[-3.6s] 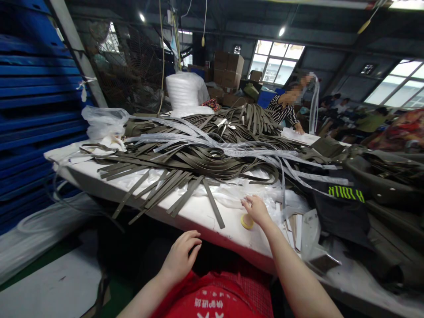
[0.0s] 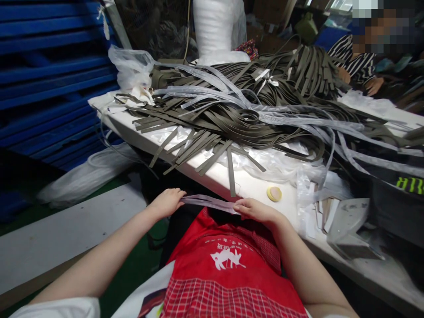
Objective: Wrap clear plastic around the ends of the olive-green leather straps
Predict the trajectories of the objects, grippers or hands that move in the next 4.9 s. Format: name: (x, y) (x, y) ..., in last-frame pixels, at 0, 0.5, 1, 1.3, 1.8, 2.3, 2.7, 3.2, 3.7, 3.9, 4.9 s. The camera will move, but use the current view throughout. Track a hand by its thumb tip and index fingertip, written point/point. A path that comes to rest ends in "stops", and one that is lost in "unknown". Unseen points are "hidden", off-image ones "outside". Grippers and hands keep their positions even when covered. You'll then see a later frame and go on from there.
clear plastic sleeve: (209, 203) (231, 199) (223, 193) (211, 199) (198, 191) (208, 188) (199, 179) (228, 190) (221, 194) (219, 193) (208, 190)
left hand: (187, 203)/(187, 198) (224, 196)/(218, 208) (211, 186)/(215, 196) (198, 186)/(206, 194) (193, 192)/(202, 201) (206, 197)/(213, 207) (196, 188)/(202, 196) (221, 199)/(226, 208) (220, 210)/(227, 218) (221, 209)/(227, 218) (211, 205)/(207, 209)
right hand: (233, 209)/(238, 216) (234, 202)/(232, 196) (232, 189)/(232, 193) (217, 182)/(229, 191) (202, 181)/(209, 186) (211, 178)/(219, 184) (263, 185)/(266, 184) (261, 189)/(259, 183) (226, 192)/(230, 196) (222, 193)/(226, 194) (221, 187)/(224, 194)

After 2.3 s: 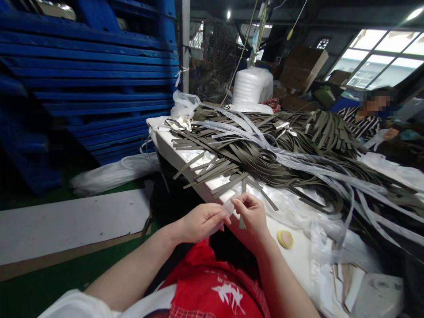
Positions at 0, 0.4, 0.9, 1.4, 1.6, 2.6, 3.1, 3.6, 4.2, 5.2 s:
clear plastic sleeve: (228, 208) (220, 199) (243, 215) (237, 217) (236, 216) (226, 210) (223, 208) (226, 212) (218, 222) (223, 202)
left hand: (227, 214)/(229, 227) (217, 205)/(219, 215) (237, 222)/(238, 234) (236, 230)/(239, 243) (237, 229)/(239, 242) (227, 225)/(222, 228) (227, 218)/(222, 228) (232, 231)/(226, 230) (227, 212)/(229, 233) (222, 210)/(224, 215)
right hand: (233, 200)/(237, 207) (276, 223)/(278, 224) (274, 225)/(272, 219) (241, 217)/(244, 223) (238, 216)/(241, 218) (239, 210)/(240, 218) (234, 213)/(228, 214) (231, 213)/(232, 221) (235, 215)/(230, 218) (230, 216)/(231, 209)

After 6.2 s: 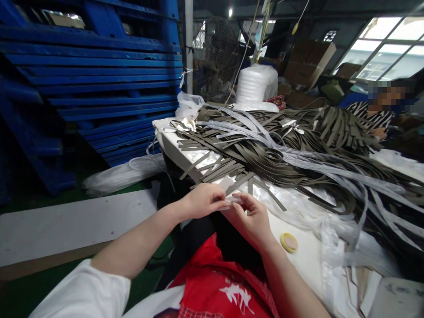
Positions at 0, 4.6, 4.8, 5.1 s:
clear plastic sleeve: (230, 199) (226, 212) (224, 214) (214, 211)
long olive-green leather strap: hidden (298, 188) (297, 216) (297, 215)
short olive-green leather strap: hidden (253, 206) (248, 215) (244, 213)
left hand: (228, 206)/(221, 207) (228, 224)/(226, 233) (225, 224)/(224, 234) (217, 219)/(214, 230)
right hand: (233, 204)/(232, 197) (247, 197)/(242, 205) (243, 205)/(242, 217) (248, 211)/(245, 206)

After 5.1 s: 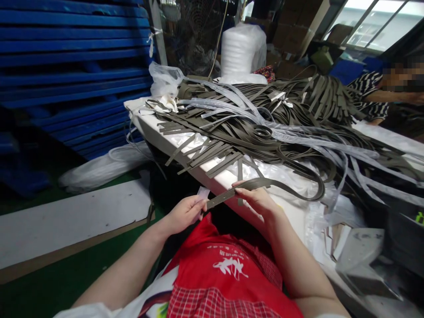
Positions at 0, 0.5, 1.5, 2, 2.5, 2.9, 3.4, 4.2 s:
clear plastic sleeve: (202, 194) (207, 197) (209, 208) (216, 214) (210, 204) (211, 208) (209, 218) (212, 214)
long olive-green leather strap: (285, 188) (285, 190) (281, 190) (279, 191) (279, 191) (291, 199) (280, 191) (269, 193)
short olive-green leather strap: (233, 193) (235, 194) (243, 198) (237, 211) (252, 195) (254, 191) (239, 194) (224, 203)
left hand: (206, 202)/(204, 212) (211, 204)/(210, 215) (211, 213)/(216, 223) (218, 219)/(221, 231) (215, 211)/(216, 219) (216, 218)/(217, 225) (217, 210)/(223, 223) (216, 213)/(221, 217)
right hand: (237, 190)/(234, 186) (232, 190)/(228, 193) (239, 185)/(236, 192) (229, 198)/(224, 199) (253, 182)/(244, 191) (264, 179)/(250, 187) (232, 186)/(224, 197) (224, 195)/(219, 199)

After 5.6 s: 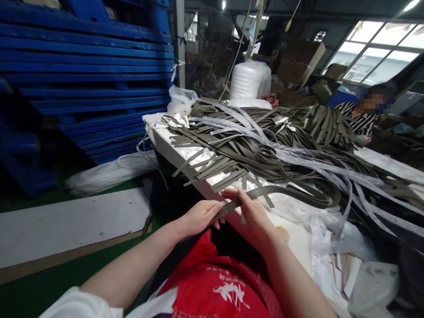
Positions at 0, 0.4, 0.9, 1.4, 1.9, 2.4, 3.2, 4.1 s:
clear plastic sleeve: (212, 221) (202, 228) (205, 226) (207, 224) (218, 241) (230, 229) (241, 218) (243, 215)
long olive-green leather strap: (270, 190) (267, 189) (250, 197) (250, 194) (253, 220) (253, 216) (258, 204) (271, 197)
left hand: (225, 204)/(223, 221) (219, 208)/(215, 224) (218, 209)/(211, 225) (219, 206)/(224, 220) (223, 236)/(215, 249) (229, 221)/(232, 236) (242, 208)/(238, 227) (241, 206)/(231, 222)
right hand: (238, 191)/(225, 195) (256, 180)/(246, 186) (260, 176)/(248, 185) (236, 196)/(212, 203) (254, 213)/(241, 217) (258, 203)/(239, 206) (256, 192)/(237, 196) (290, 183)/(271, 181)

